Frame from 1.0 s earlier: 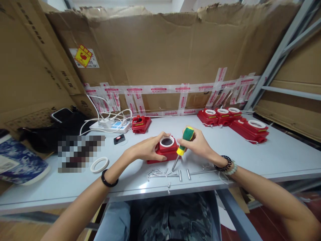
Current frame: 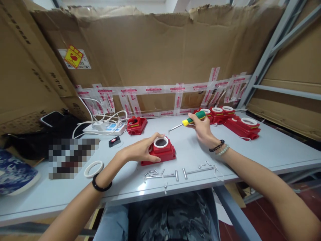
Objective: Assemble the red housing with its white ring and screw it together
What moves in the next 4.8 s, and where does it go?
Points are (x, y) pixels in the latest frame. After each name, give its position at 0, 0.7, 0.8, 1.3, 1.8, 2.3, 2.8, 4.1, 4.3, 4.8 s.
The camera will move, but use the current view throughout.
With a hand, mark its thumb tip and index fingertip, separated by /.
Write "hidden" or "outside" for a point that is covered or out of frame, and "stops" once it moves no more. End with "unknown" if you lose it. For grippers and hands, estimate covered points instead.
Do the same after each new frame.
green and yellow screwdriver: (190, 121) (187, 125) (187, 125) (186, 125) (185, 124) (166, 121) stops
right hand: (189, 112)/(195, 116) (185, 118)/(192, 121) (186, 118)/(192, 121) (185, 118)/(192, 121) (183, 117)/(190, 118) (158, 112)/(163, 110) (159, 110)/(157, 105) (159, 108)/(163, 107) (160, 113)/(157, 105) (165, 118)/(158, 110)

